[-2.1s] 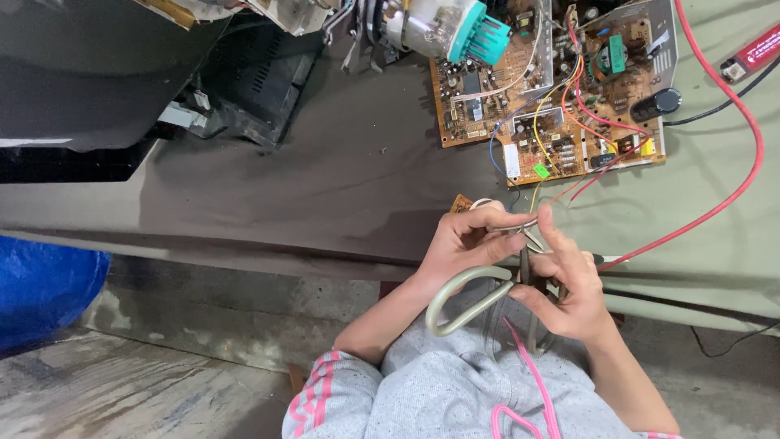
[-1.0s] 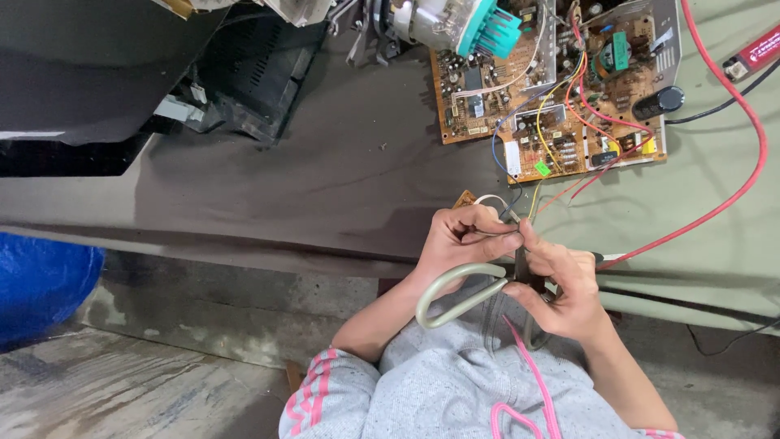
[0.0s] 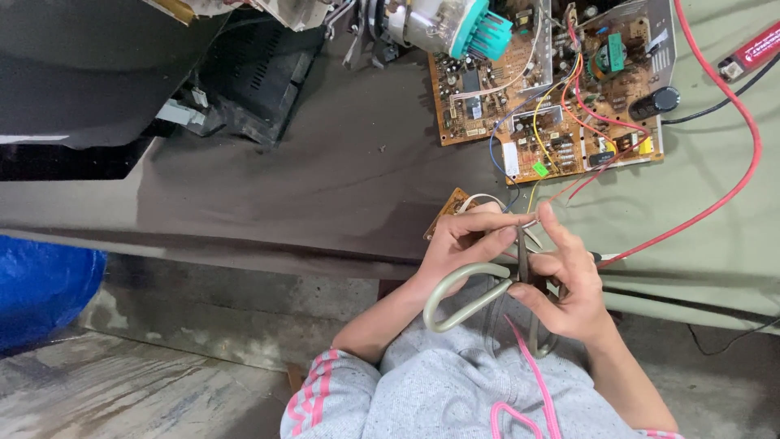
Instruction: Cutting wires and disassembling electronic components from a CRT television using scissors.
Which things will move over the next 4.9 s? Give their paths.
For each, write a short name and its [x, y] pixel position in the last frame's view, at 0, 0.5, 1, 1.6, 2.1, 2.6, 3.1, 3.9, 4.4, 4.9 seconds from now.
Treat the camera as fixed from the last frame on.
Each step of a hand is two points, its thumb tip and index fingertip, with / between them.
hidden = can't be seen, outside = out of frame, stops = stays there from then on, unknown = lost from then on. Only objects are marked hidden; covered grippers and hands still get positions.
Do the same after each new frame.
large scissors with grey-green loop handles: [512, 291] [516, 295] [529, 290] [539, 293] [534, 288] [533, 294] [531, 293] [519, 286] stops
small brown circuit board: [453, 216] [461, 218] [479, 218] [498, 219] [490, 217] stops
bundle of thin tied wires: [514, 219] [521, 222] [542, 224] [545, 229] [536, 228] [539, 228] [540, 227] [532, 224] stops
left hand: [511, 232]/[526, 216] [520, 246]/[529, 219] [536, 242]/[541, 212] [536, 245]/[538, 218] [526, 242]/[528, 224] [531, 242]/[534, 224] [534, 238]/[542, 224] [525, 237]/[530, 219] [522, 239]/[523, 217] [521, 236]/[522, 216]
right hand: [516, 286]/[548, 208] [521, 288]/[551, 211] [529, 286]/[557, 207] [535, 285]/[562, 209] [529, 282]/[549, 213] [532, 285]/[550, 213] [528, 286]/[551, 209] [516, 281]/[540, 207] stops

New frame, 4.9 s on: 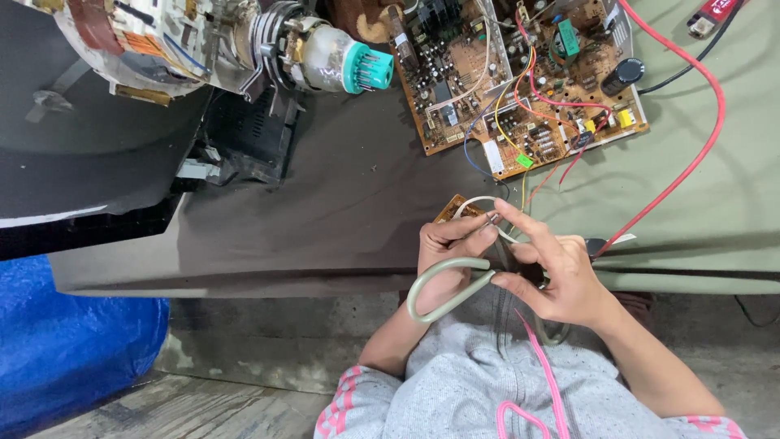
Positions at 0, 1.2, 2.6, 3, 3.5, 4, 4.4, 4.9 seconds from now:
large scissors with grey-green loop handles: [497, 279] [495, 283] [500, 283] [500, 282] [495, 286] [496, 282] [505, 270] [518, 295]
small brown circuit board: [459, 217] [449, 213] [458, 220] [441, 223] [435, 221] stops
left hand: [493, 230]/[489, 210] [491, 235]/[489, 217] [472, 224]/[483, 210] [469, 223]/[489, 217] [488, 237]/[490, 227] [485, 234]/[482, 235] [484, 234]/[483, 238] [480, 230]/[487, 222]
right hand: [496, 274]/[502, 204] [495, 276]/[497, 207] [504, 278]/[511, 200] [502, 279]/[508, 209] [495, 283]/[499, 216] [500, 278]/[503, 223] [507, 270]/[512, 212] [527, 291]/[517, 219]

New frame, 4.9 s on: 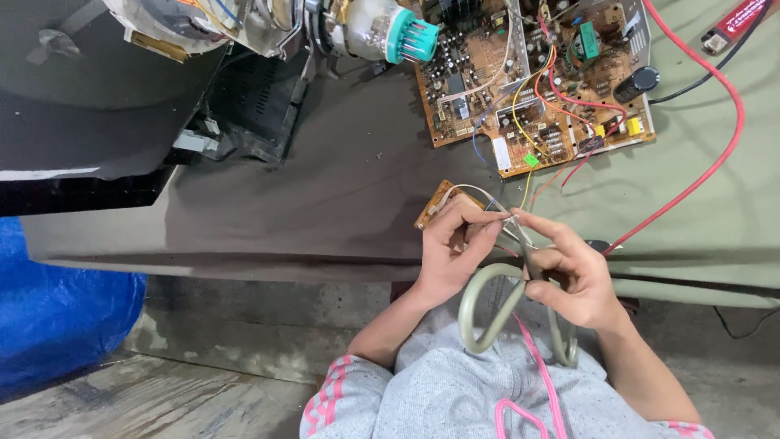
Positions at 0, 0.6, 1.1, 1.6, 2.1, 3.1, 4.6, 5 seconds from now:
large scissors with grey-green loop handles: [524, 290] [515, 288] [509, 281] [506, 284] [506, 283] [510, 279] [510, 289] [509, 292]
small brown circuit board: [445, 210] [447, 209] [453, 210] [458, 211] [472, 212] [467, 211] stops
left hand: [495, 222]/[502, 215] [502, 230]/[504, 219] [510, 239]/[512, 218] [509, 243]/[510, 227] [508, 242]/[509, 229] [509, 238]/[507, 224] [520, 255]/[504, 258] [519, 258]/[494, 267]
right hand: [533, 287]/[528, 216] [516, 282]/[515, 212] [510, 277]/[526, 204] [508, 281]/[521, 208] [505, 280]/[515, 214] [511, 277]/[517, 211] [514, 287]/[519, 235] [511, 292]/[515, 243]

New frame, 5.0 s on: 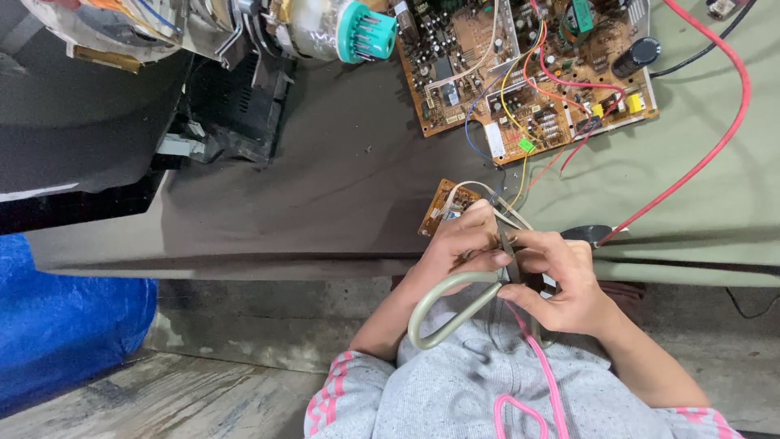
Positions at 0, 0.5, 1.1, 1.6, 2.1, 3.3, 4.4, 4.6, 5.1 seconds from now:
left hand: [508, 256]/[483, 265] [499, 240]/[476, 260] [490, 227]/[494, 254] [510, 242]/[492, 260] [505, 238]/[481, 262] [506, 254]/[498, 256] [503, 246]/[492, 260] [503, 247]/[487, 264] [503, 248]/[486, 264]
right hand: [502, 290]/[505, 239] [501, 287]/[504, 238] [505, 288]/[500, 223] [505, 285]/[508, 231] [504, 281]/[507, 236] [497, 283]/[501, 225] [502, 289]/[508, 235] [499, 286]/[506, 231] [503, 288]/[494, 216]

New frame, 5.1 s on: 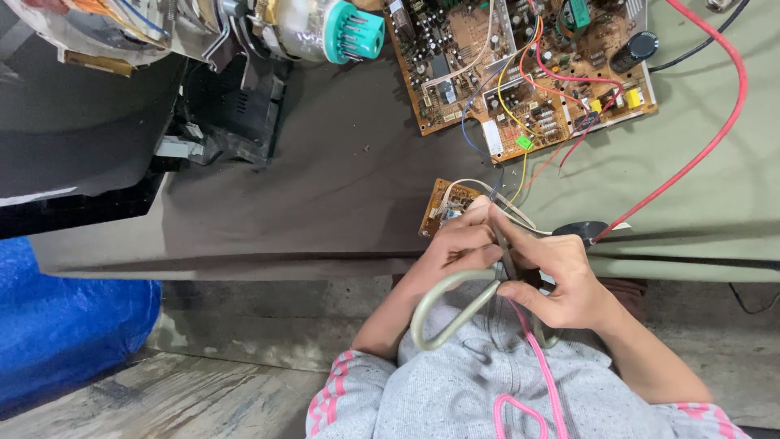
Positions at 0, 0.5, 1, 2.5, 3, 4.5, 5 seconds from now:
large scissors with grey-green loop handles: [498, 290] [501, 290] [500, 292] [502, 293] [501, 295] [501, 290] [530, 291]
left hand: [499, 247]/[483, 262] [487, 235]/[487, 255] [500, 252]/[516, 247] [499, 249]/[504, 256] [501, 254]/[490, 269] [486, 225]/[487, 254] [493, 224]/[502, 225]
right hand: [499, 286]/[489, 214] [504, 286]/[499, 212] [499, 290]/[497, 220] [498, 290]/[498, 222] [500, 290]/[499, 232] [505, 286]/[499, 213] [525, 279]/[514, 217]

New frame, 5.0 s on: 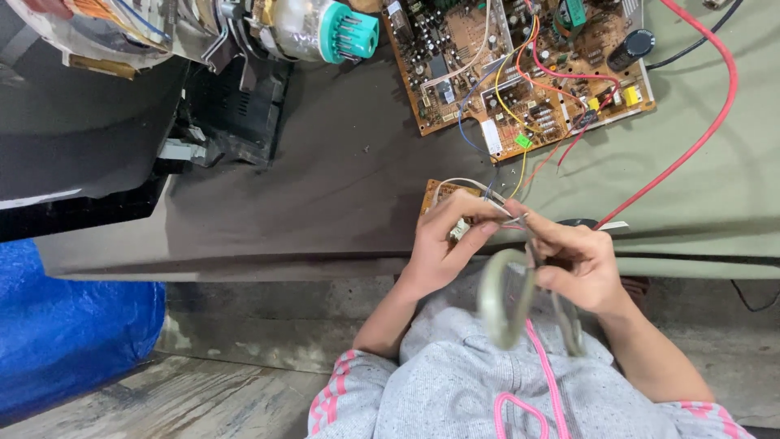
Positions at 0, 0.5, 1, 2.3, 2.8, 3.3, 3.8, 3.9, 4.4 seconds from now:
large scissors with grey-green loop handles: [528, 288] [572, 268] [516, 272] [501, 283] [495, 280] [497, 285] [503, 294] stops
small brown circuit board: [447, 210] [446, 212] [443, 222] [447, 223] [452, 231] [457, 239] stops
bundle of thin tied wires: [502, 209] [500, 208] [502, 213] [495, 213] [500, 222] stops
left hand: [490, 221]/[499, 222] [489, 211]/[502, 208] [484, 207]/[496, 211] [492, 228]/[485, 262] [495, 223]/[468, 250] [496, 234]/[478, 268] [505, 252]/[494, 280] [504, 254]/[497, 279] [500, 261]/[500, 285]
right hand: [522, 276]/[511, 214] [565, 254]/[541, 250] [520, 268]/[510, 205] [500, 279]/[499, 213] [493, 278]/[492, 212] [495, 281]/[495, 223] [500, 290]/[500, 234] [503, 290]/[500, 235] [498, 291]/[496, 245]

